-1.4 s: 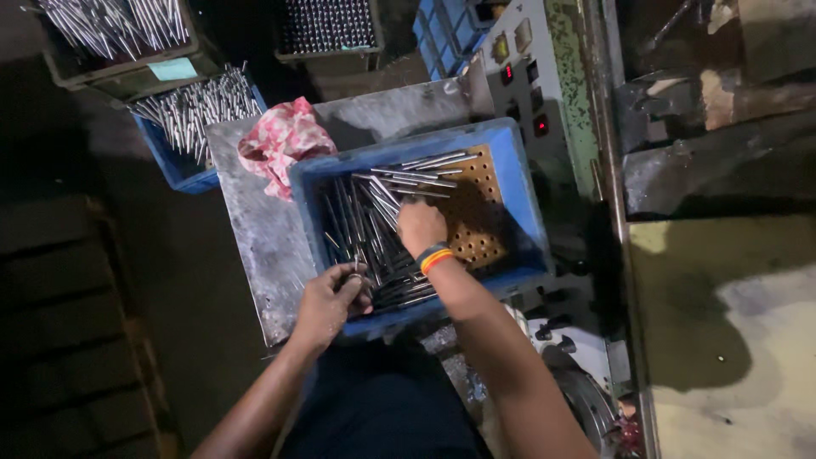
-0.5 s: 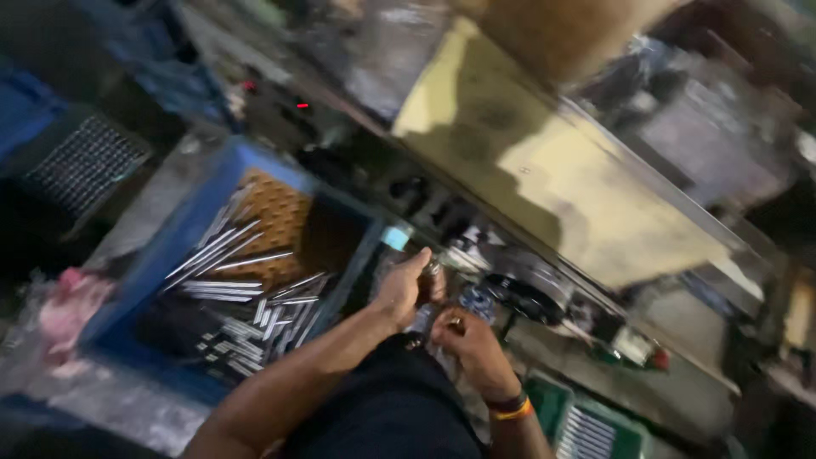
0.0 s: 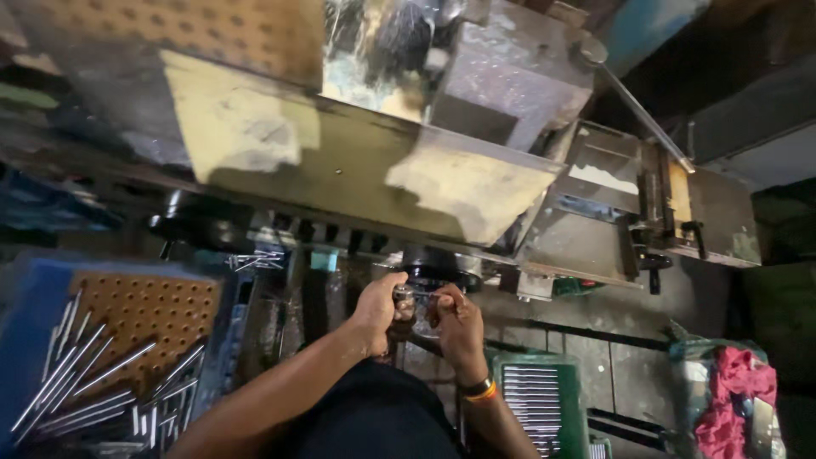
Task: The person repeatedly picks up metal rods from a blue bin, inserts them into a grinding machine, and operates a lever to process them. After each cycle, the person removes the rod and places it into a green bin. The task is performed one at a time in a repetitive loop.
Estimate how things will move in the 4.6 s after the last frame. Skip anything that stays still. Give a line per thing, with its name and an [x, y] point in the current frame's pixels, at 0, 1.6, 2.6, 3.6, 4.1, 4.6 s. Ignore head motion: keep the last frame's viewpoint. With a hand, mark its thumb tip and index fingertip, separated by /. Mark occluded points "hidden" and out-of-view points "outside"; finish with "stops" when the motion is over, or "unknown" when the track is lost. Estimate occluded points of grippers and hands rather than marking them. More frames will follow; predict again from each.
steel rod: hidden hidden [401, 37] [378, 19] [336, 33] outside
steel rod: [418, 295] [418, 18] [394, 3] outside stops
metal driving dog clamp: [403, 295] outside outside outside stops
metal driving dog clamp: hidden outside [349, 25] [336, 12] [317, 31] outside
long steel tailstock lever: [644, 115] [644, 115] [625, 120] [630, 123] [646, 117] [646, 117]
small metal key tool: [436, 295] [614, 221] hidden hidden hidden hidden
left hand: [403, 275]/[395, 307] [398, 17]/[387, 24] [360, 7]/outside outside [330, 10]/[337, 14] outside
right hand: [443, 293]/[434, 305] [606, 210]/[609, 200] [637, 164]/[660, 153] [645, 181]/[680, 173] [617, 243]/[639, 220] [517, 310]/[522, 297]

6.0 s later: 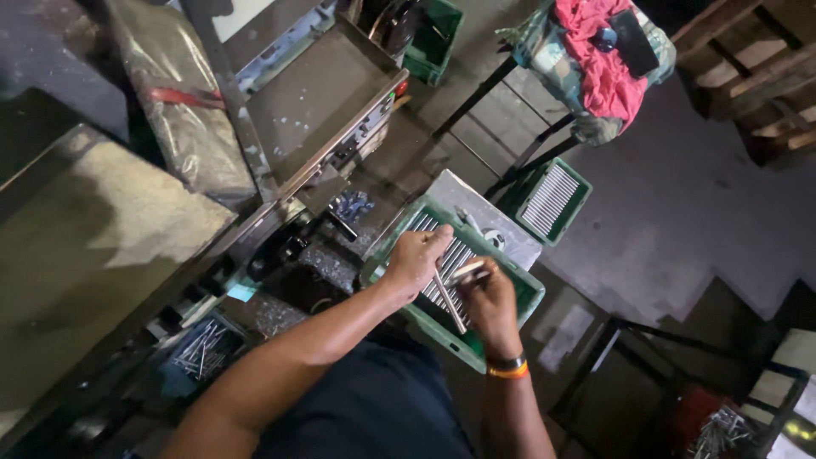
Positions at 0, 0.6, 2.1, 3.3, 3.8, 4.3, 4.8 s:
steel rod: [446, 300] [446, 286] [466, 239] hidden hidden hidden hidden
metal driving dog clamp: [430, 238] [426, 229] [442, 212] [200, 373] outside outside outside
flat metal snap gauge: [467, 272] [469, 286] [534, 282] hidden hidden hidden hidden
left hand: [451, 228]/[438, 263] [445, 223]/[437, 255] [462, 201]/[456, 229] [168, 362]/[186, 368] outside outside [226, 421]/[231, 406]
right hand: [460, 275]/[460, 272] [465, 298]/[464, 292] [470, 240]/[469, 254] [449, 243]/[454, 218] outside outside [198, 361]/[196, 353]

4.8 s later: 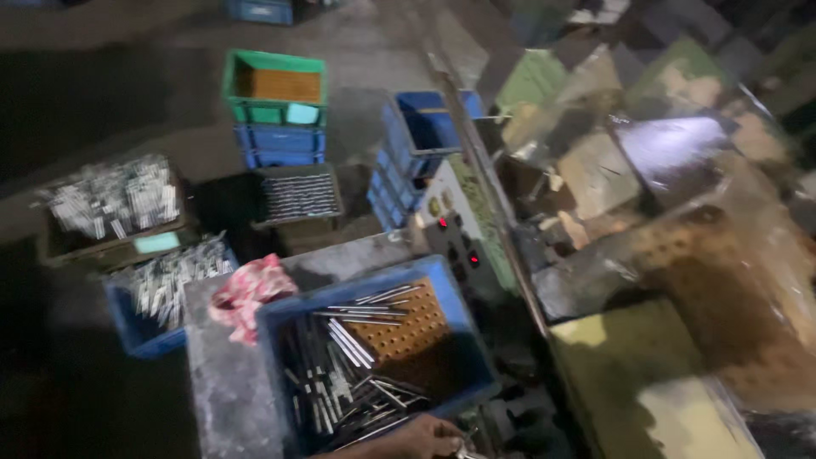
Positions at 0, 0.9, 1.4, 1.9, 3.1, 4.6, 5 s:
steel rod: [469, 453] outside outside hidden outside [785, 302] [790, 286]
metal driving dog clamp: hidden hidden hidden hidden hidden [691, 266] [695, 250]
metal driving dog clamp: [407, 408] [502, 441] outside hidden outside [767, 273] [771, 258]
left hand: [455, 439]/[460, 441] [495, 418]/[488, 437] [546, 454]/outside outside [778, 255]/[783, 275] [717, 263]/[723, 267] [720, 252]/[726, 258]
right hand: [488, 408]/[493, 406] [512, 452]/[506, 451] outside outside outside outside outside

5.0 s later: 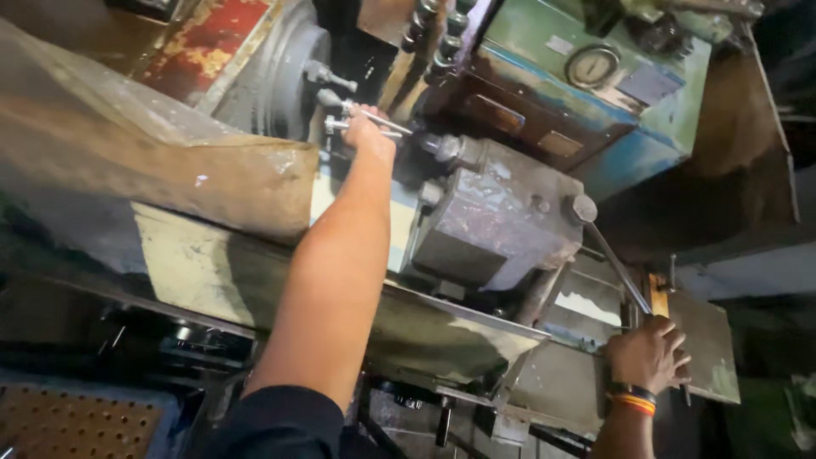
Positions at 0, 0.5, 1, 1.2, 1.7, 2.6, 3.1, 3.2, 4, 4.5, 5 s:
steel rod: [372, 130] [327, 143] [357, 99] [514, 243] outside outside outside outside outside outside outside
metal driving dog clamp: [333, 125] [305, 138] [337, 93] [520, 179] outside outside outside outside outside outside outside
long steel tailstock lever: [621, 269] [636, 286] stops
left hand: [350, 111]/[359, 114] [320, 124]/[334, 133] [354, 81]/[368, 84] [509, 203]/[519, 206] outside outside outside outside outside outside outside
right hand: [632, 340]/[661, 333] [588, 408]/[610, 378] outside/[490, 436] outside/[486, 455] outside outside outside outside outside outside outside

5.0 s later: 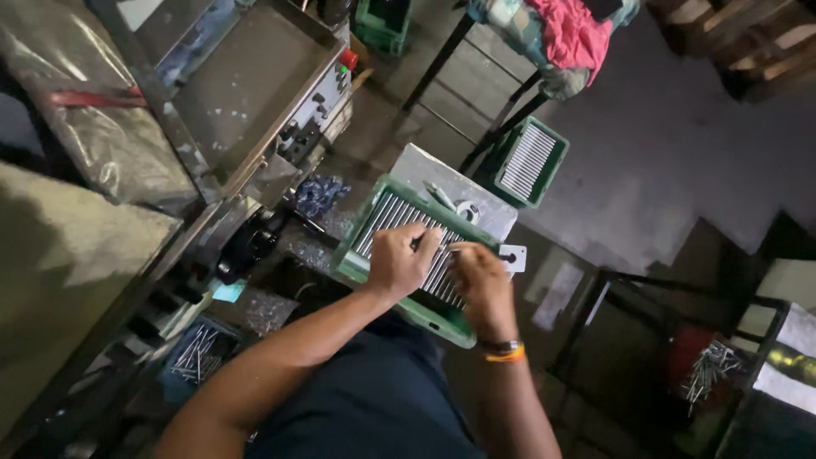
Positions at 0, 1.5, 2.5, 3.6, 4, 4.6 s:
metal driving dog clamp: [417, 242] [91, 402] outside outside [102, 456] hidden
small metal key tool: hidden hidden hidden [154, 369] [240, 302] hidden
left hand: [435, 232]/[423, 253] [146, 316]/[168, 329] outside [140, 368]/[167, 370] [216, 359]/[226, 348] outside
right hand: [469, 252]/[457, 251] [421, 253]/[424, 222] outside [155, 356]/[167, 372] [227, 300]/[242, 311] [281, 162]/[283, 153]

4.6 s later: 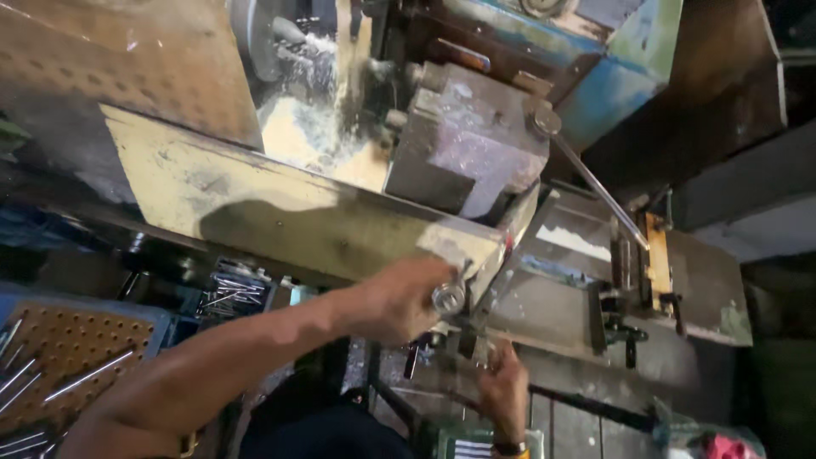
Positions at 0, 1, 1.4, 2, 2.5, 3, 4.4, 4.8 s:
steel rod: hidden [374, 78] [357, 75] [363, 84] [340, 79] [379, 37] outside outside
steel rod: hidden [358, 77] [356, 75] [335, 37] [340, 32] [340, 32] hidden hidden
metal driving dog clamp: [447, 298] hidden hidden [317, 36] [303, 23] [303, 23] hidden hidden
metal driving dog clamp: hidden [334, 59] [331, 57] [323, 72] [311, 70] outside outside outside
long steel tailstock lever: [600, 189] [585, 198] [578, 201] [580, 194] [589, 198] [589, 198] hidden hidden
left hand: [444, 310]/[452, 297] [369, 90]/[366, 95] [366, 58]/[367, 66] [345, 57]/[341, 60] [352, 69]/[346, 69] [409, 7]/[409, 11] outside outside
right hand: [489, 362]/[498, 362] [605, 251]/[629, 234] [595, 258]/[624, 244] [596, 254]/[621, 244] [562, 314]/[595, 288] [458, 385]/[464, 375] outside outside

